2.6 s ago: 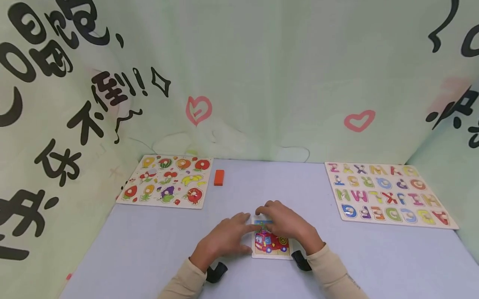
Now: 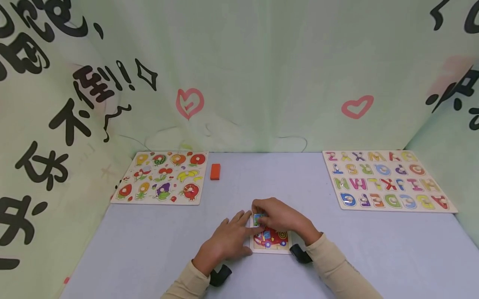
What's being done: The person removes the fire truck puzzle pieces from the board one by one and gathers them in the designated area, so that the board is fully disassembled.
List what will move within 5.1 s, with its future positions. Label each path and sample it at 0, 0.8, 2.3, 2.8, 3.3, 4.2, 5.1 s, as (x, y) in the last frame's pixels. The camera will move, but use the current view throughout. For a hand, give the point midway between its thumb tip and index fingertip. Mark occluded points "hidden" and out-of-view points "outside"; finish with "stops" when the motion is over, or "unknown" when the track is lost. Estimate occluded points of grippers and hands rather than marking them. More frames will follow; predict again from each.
puzzle corner piece with green tree: (258, 219) (293, 206) hidden (295, 204) stops
right hand: (263, 216) (296, 204) (276, 213) (272, 220) stops

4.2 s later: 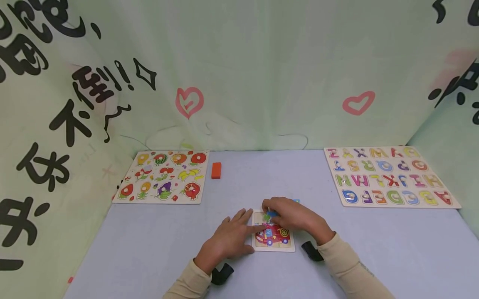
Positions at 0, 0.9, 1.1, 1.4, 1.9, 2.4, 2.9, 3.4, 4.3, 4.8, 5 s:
puzzle edge piece with sky and ladder: (270, 216) (269, 217) (269, 215) (282, 203) (308, 204) stops
right hand: (273, 216) (273, 216) (273, 215) (289, 204) (314, 202) (312, 201) (312, 200) (311, 200) (283, 217) stops

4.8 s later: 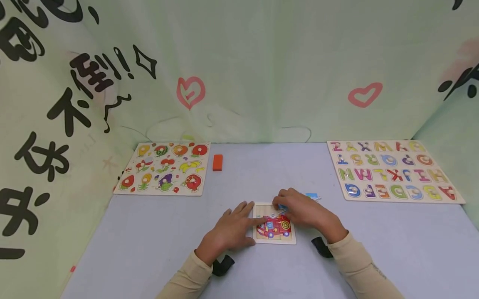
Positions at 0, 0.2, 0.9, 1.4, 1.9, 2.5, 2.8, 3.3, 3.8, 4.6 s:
puzzle corner piece with blue sky: (283, 208) (283, 209) (284, 208) (293, 204) (326, 198) (326, 197) (326, 197) (326, 197) (325, 197) hidden
right hand: (284, 212) (284, 210) (284, 210) (296, 204) (330, 196) (329, 195) (329, 196) (328, 195) (328, 195) (311, 189)

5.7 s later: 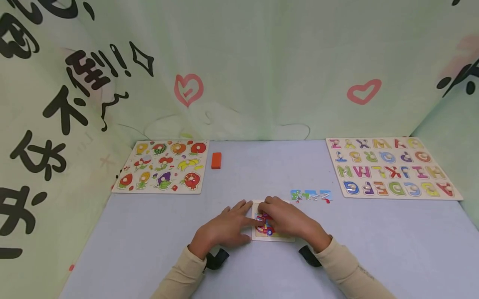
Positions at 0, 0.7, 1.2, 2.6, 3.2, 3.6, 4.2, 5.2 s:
puzzle piece with truck windshield: (261, 218) (261, 219) (261, 218) (261, 218) (260, 218) (260, 217) (300, 203) (298, 207)
right hand: (269, 217) (271, 217) (270, 217) (270, 215) (268, 216) (267, 215) (305, 202) (300, 202)

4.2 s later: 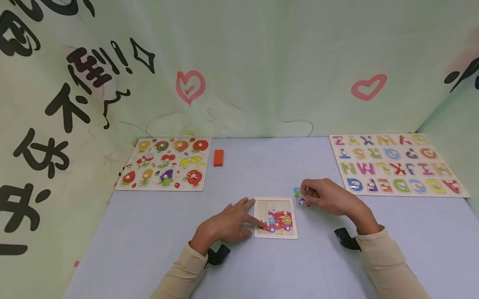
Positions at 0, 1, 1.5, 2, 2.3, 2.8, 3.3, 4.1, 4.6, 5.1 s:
right hand: (308, 200) (303, 200) (304, 201) (304, 200) (305, 200) (291, 201) (278, 214) stops

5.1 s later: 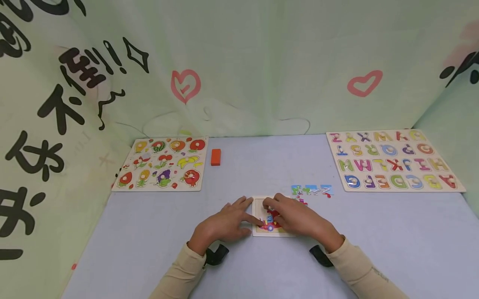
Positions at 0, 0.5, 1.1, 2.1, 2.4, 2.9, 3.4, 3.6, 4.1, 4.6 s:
puzzle piece with red truck door: (272, 216) (272, 215) (278, 209) (315, 203) stops
right hand: (276, 212) (275, 212) (282, 206) (316, 201) (314, 200) (313, 201) (314, 200) (314, 200) (290, 207) (287, 214)

